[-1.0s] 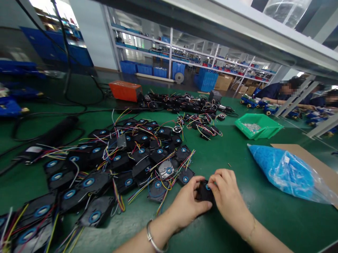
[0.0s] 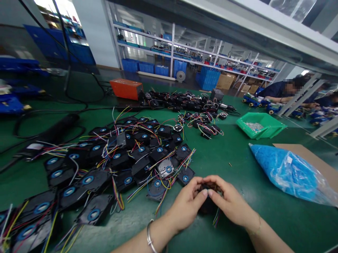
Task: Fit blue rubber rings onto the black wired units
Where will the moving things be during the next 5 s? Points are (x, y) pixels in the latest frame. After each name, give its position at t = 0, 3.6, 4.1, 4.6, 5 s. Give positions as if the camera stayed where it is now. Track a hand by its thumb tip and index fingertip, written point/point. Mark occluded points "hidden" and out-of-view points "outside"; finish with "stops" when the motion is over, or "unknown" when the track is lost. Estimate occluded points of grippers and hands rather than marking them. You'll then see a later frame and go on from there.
black wired unit: (208, 200) (206, 173) (206, 182) (205, 191) (203, 194)
right hand: (209, 193)/(204, 182) (181, 130)/(180, 128) (192, 122)/(196, 118) (223, 143)/(222, 135) (293, 175)/(286, 172)

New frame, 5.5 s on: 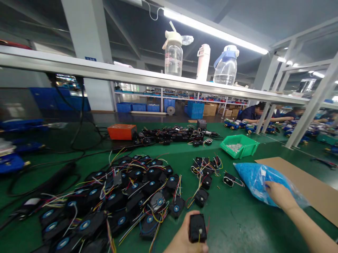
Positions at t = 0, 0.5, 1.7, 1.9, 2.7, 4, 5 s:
black wired unit: (198, 228) (198, 229) (193, 229) (194, 233) (194, 232) (195, 194) hidden
blue rubber ring: hidden hidden hidden (206, 208) (197, 230) (190, 192) hidden
left hand: outside/(198, 216) outside/(200, 221) (201, 239)/(194, 215) (204, 244)/(195, 216) (200, 233)/(196, 216) (182, 224)/(192, 220) (197, 234)/(200, 236)
right hand: (268, 187)/(264, 185) (278, 185)/(275, 182) (209, 208)/(204, 211) (209, 209)/(203, 206) (201, 229)/(197, 224) (186, 201)/(189, 184) (271, 249)/(258, 232)

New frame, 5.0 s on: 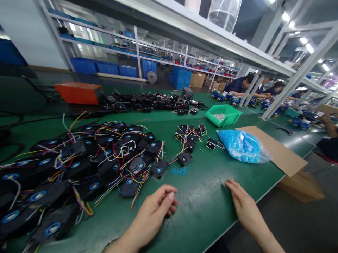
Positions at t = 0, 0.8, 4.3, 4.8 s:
black wired unit: (184, 158) (185, 160) hidden (153, 192)
left hand: (173, 194)/(177, 194) (183, 175)/(186, 163) unknown
right hand: (234, 193)/(226, 183) (239, 200)/(237, 196) unknown

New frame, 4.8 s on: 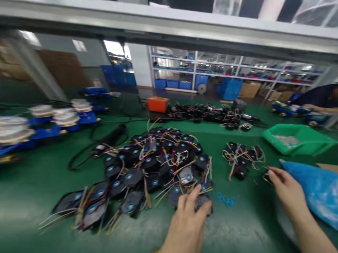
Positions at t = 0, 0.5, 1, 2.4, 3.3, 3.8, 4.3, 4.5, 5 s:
black wired unit: (203, 204) (194, 194) stops
black wired unit: (241, 171) (246, 169) (220, 235) (220, 220) (215, 221) (205, 209) stops
black wired unit: (269, 177) (269, 177) (269, 177) (269, 177) (269, 174) (241, 188) (223, 239) (223, 241) (226, 240)
blue rubber ring: hidden hidden (234, 199) (225, 228) (212, 219) (205, 214) stops
blue rubber ring: hidden hidden hidden hidden hidden hidden hidden (230, 196) (226, 228)
left hand: (196, 220)/(212, 206) (228, 244)/(236, 240) (224, 233)/(222, 207) (229, 234)/(228, 210) (219, 224)/(221, 204) outside/(234, 233) outside/(233, 230) outside/(232, 232) outside/(233, 223)
right hand: (272, 172)/(270, 169) (246, 174)/(252, 164) (238, 206)/(232, 193) (231, 228)/(229, 213) (260, 176)/(262, 170) (248, 201)/(249, 190) (236, 201)/(232, 198) (234, 202)/(233, 202) (234, 227)/(231, 226)

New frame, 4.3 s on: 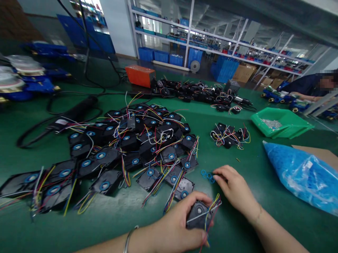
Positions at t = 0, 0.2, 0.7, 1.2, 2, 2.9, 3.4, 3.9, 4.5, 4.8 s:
black wired unit: (199, 216) (199, 217) (202, 216) (204, 212) (205, 219) (201, 154) stops
black wired unit: hidden hidden hidden hidden (227, 143) (228, 143) (224, 205) (205, 230) (203, 221) (203, 222)
blue rubber ring: hidden (210, 176) (204, 208) (203, 209) (203, 212) (203, 155) stops
blue rubber ring: hidden hidden hidden hidden hidden hidden hidden (215, 181) (217, 182) (221, 195)
left hand: (206, 244)/(210, 207) (208, 252)/(209, 209) outside/(211, 200) (204, 222)/(209, 200) (202, 221)/(205, 193) (208, 230)/(212, 213) (201, 220)/(210, 202) outside/(211, 208) (212, 247)/(210, 204) (212, 247)/(209, 204)
right hand: (216, 180)/(213, 178) (214, 181)/(213, 180) (211, 205)/(208, 204) (207, 211)/(205, 210) (207, 212)/(200, 190) (224, 147)/(228, 143) (226, 206)/(230, 201) (219, 181)/(218, 180) (220, 182)/(219, 183) (224, 193)/(223, 199)

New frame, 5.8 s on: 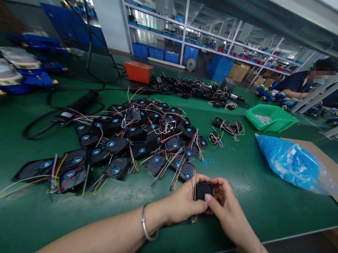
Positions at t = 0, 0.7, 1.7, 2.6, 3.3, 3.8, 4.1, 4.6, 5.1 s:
black wired unit: (204, 192) (221, 176) stops
black wired unit: (214, 138) (214, 138) (203, 192) (200, 197) (200, 194) (199, 194) (198, 193) (200, 198) (199, 201)
blue rubber ring: (217, 191) (229, 180) (229, 180) (229, 180) (229, 180) hidden hidden hidden hidden
blue rubber ring: (212, 160) (212, 160) (212, 160) (212, 159) (206, 226) (206, 194) (205, 195) stops
left hand: (210, 210)/(211, 186) (214, 206)/(210, 181) (209, 212)/(209, 178) (207, 212)/(208, 187) (207, 212)/(211, 186) (208, 213)/(212, 189) (209, 208)/(211, 190) (210, 206)/(210, 193) (209, 197)/(210, 191)
right hand: (209, 197)/(210, 184) (219, 148)/(222, 138) (220, 208)/(216, 196) (216, 158)/(216, 161) (212, 218)/(211, 220) (213, 194)/(211, 193) (213, 193)/(210, 193) (207, 195)/(203, 191) (207, 163)/(205, 159)

